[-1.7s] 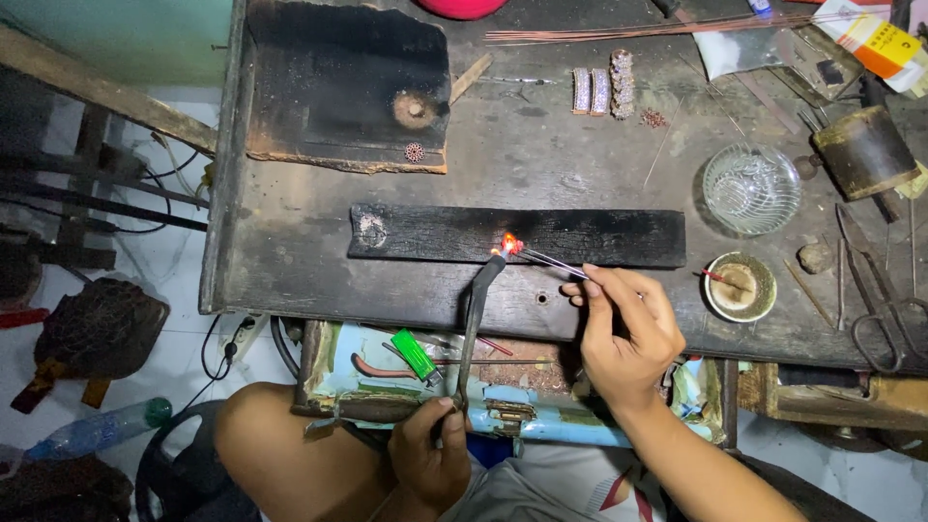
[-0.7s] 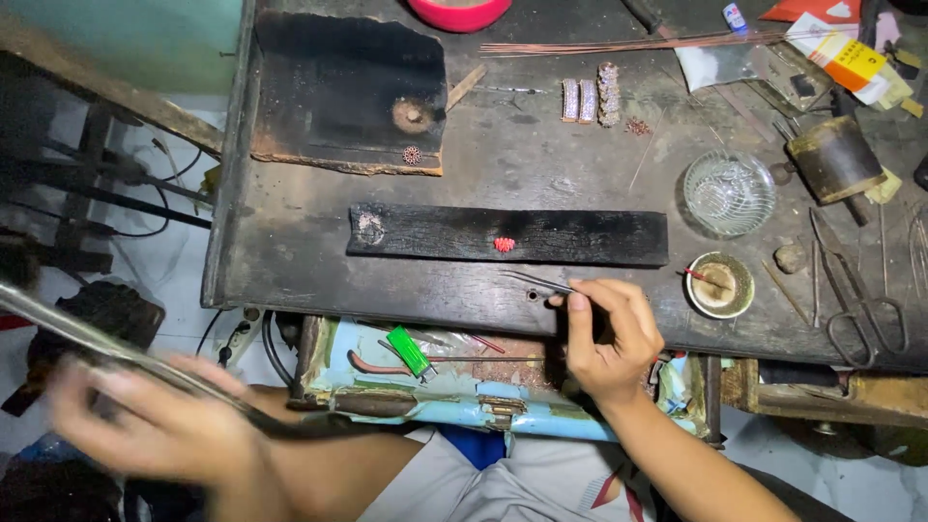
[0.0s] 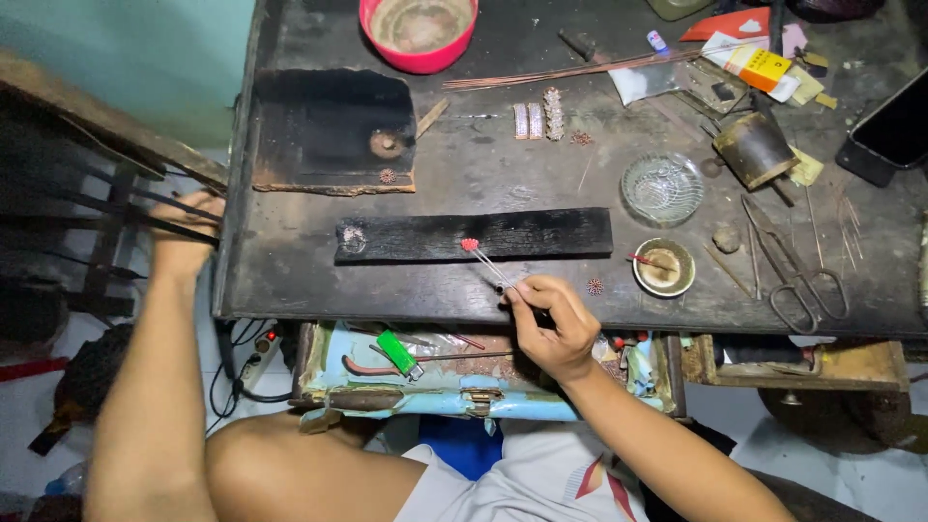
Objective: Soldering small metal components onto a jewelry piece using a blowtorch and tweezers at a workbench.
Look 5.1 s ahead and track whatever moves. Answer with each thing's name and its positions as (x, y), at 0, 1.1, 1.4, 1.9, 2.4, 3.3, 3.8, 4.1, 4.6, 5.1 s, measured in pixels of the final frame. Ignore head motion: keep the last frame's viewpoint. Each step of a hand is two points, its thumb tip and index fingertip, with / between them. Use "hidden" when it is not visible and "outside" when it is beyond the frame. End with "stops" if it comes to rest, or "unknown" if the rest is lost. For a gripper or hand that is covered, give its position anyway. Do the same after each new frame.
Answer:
metal tweezers: (496, 273) (410, 252) (386, 246) (407, 239) stops
left hand: (206, 209)/(200, 213) (397, 260)/(414, 235) (373, 241)/(391, 240) (395, 238)/(405, 238) stops
right hand: (512, 290)/(518, 295) (413, 381)/(411, 373) (406, 440)/(414, 438) (411, 437)/(409, 439) (411, 441)/(415, 440) stops

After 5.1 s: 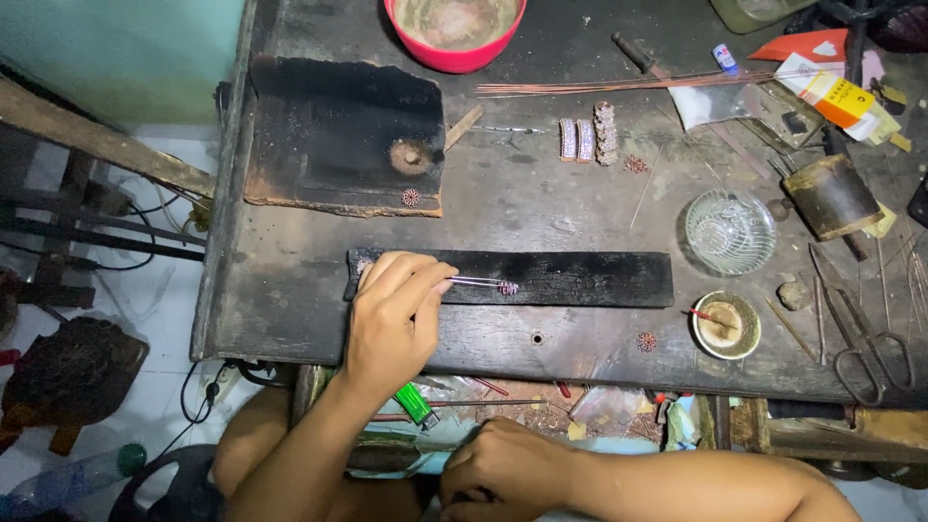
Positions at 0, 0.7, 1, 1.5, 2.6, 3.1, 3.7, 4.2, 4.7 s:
metal tweezers: (455, 278) (455, 278) (455, 277) (454, 278) (444, 324) (432, 331) (469, 370) (479, 367) (483, 367)
ribbed glass bowl: (728, 232) (728, 232) (728, 232) (728, 232) (735, 231) (684, 292) (546, 348) stops
left hand: (435, 279)/(453, 275) (436, 278)/(451, 273) (437, 279)/(451, 275) (435, 279)/(449, 274) (462, 322)/(453, 317) (444, 329)/(437, 330) (494, 363)/(485, 366) (501, 365)/(496, 363) (503, 367)/(505, 365)
right hand: (442, 514)/(451, 506) (445, 515)/(446, 507) (447, 513)/(450, 508) (443, 513)/(448, 508) (713, 276)/(760, 182) (661, 348)/(727, 227) (526, 388)/(578, 306) (529, 396)/(586, 322) (527, 392)/(583, 324)

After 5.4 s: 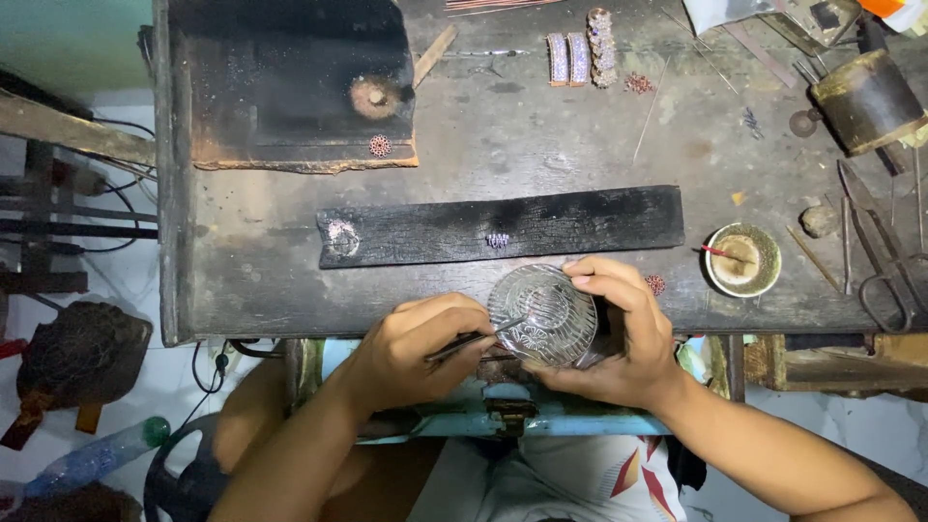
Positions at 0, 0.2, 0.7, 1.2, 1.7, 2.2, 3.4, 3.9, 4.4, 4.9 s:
metal tweezers: (470, 341) (469, 341) (402, 287) (431, 284) (432, 279) (440, 285) (442, 284) (441, 284) (443, 284) (477, 323)
ribbed glass bowl: (542, 315) (542, 316) (593, 301) (757, 158) (750, 158) stops
left hand: (493, 340)/(495, 335) (491, 339)/(493, 333) (421, 283)/(416, 286) (445, 278)/(443, 276) (450, 272)/(447, 270) (451, 277)/(448, 272) (456, 275)/(454, 272) (456, 274)/(453, 271) (455, 275)/(453, 273) (471, 327)/(468, 335)
right hand: (523, 354)/(578, 283) (524, 355)/(579, 284) (566, 353)/(648, 258) (718, 190)/(833, 120) (679, 231)/(733, 193) (460, 370)/(473, 290) (454, 389)/(461, 298) (455, 389)/(462, 299) (456, 393)/(463, 300) (455, 449)/(503, 436)

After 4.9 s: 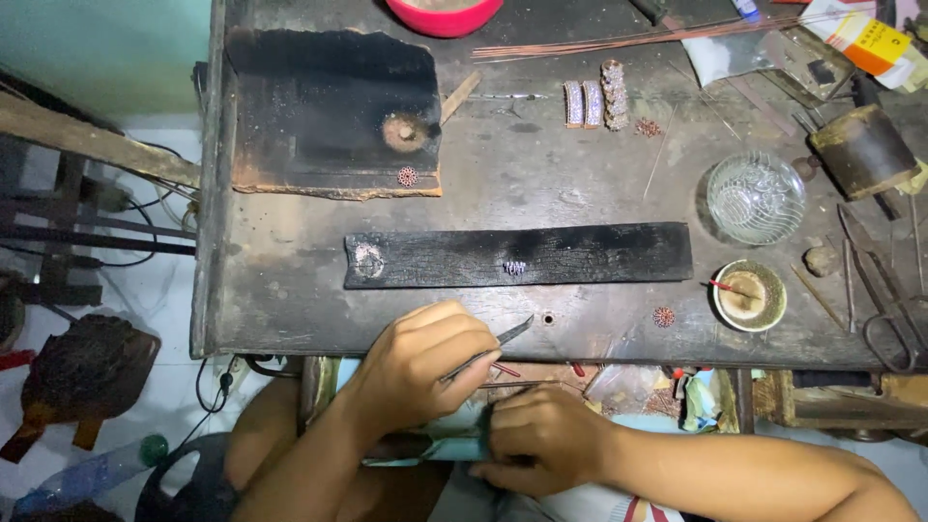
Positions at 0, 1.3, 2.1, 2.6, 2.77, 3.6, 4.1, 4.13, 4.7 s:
blowtorch with bent metal neck: hidden hidden (181, 478) (523, 393) (571, 406) (560, 421) (476, 397) (474, 398) (462, 404)
metal tweezers: (490, 348) (500, 370) (500, 370) (500, 370) (500, 370) (500, 370) (500, 370) (500, 370) (507, 392)
green lighter: (428, 392) (428, 392) (428, 392) (427, 391) (430, 390) (483, 359) (390, 380) stops
left hand: (493, 348)/(490, 356) (177, 223)/(182, 212) (306, 517)/(307, 511) (405, 407)/(440, 391) (397, 406)/(427, 403) (486, 364)/(511, 384) (457, 499)/(456, 475) (451, 496)/(450, 471) (455, 491)/(444, 466)
right hand: (471, 470)/(518, 459) (475, 506)/(530, 495) outside/(384, 497) (534, 504)/(512, 459) (563, 511)/(572, 446) outside/(574, 481) outside/(475, 446) outside/(469, 440) (495, 399)/(475, 389)

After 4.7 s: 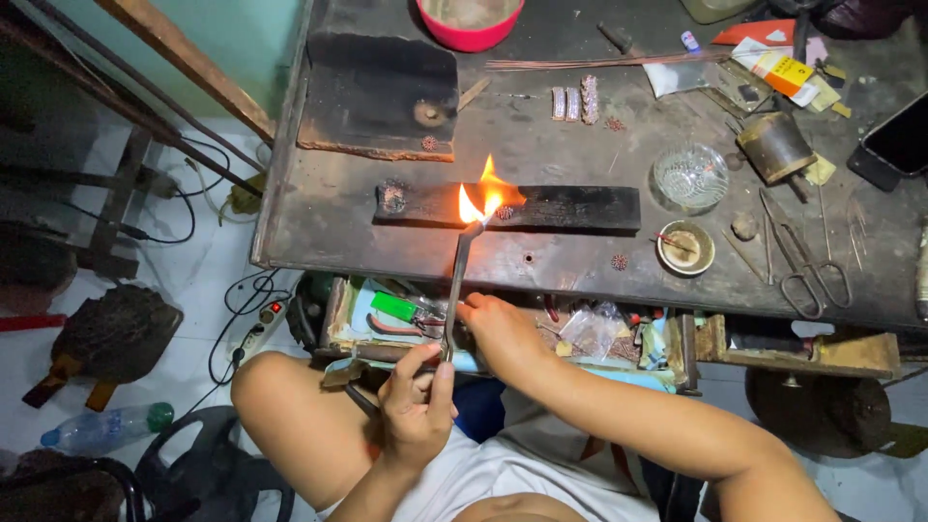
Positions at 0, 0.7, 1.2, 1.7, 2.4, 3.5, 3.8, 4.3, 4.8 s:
blowtorch with bent metal neck: (454, 302) (463, 293) (469, 287) (467, 291) (464, 293) stops
metal tweezers: (492, 333) (499, 348) (570, 357) (574, 246) (551, 244) stops
right hand: (482, 331)/(466, 321) (520, 355)/(493, 348) (576, 349)/(566, 351) (587, 250)/(582, 240) (572, 246)/(567, 235) (569, 245)/(562, 233) stops

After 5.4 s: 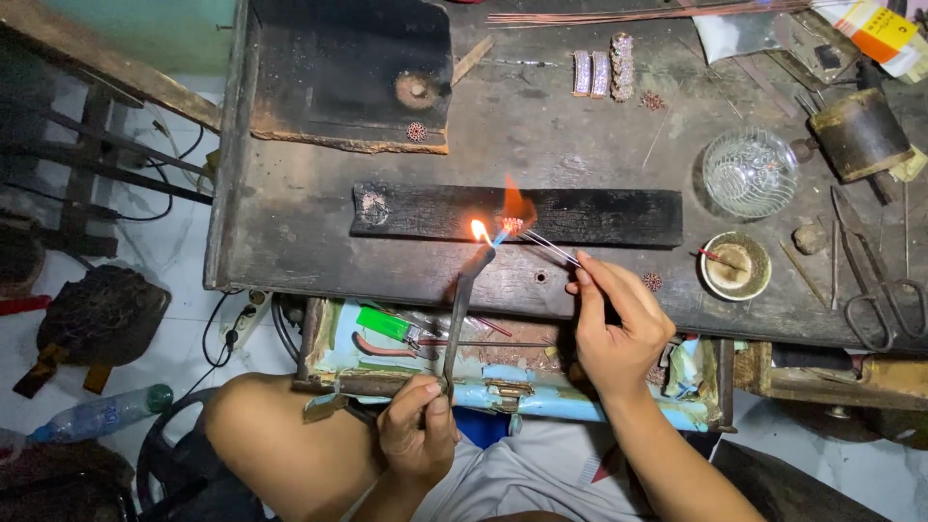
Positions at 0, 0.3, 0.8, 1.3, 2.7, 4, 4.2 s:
right hand: (589, 269)/(582, 258) (613, 258)/(597, 252) (606, 250)/(589, 242) stops

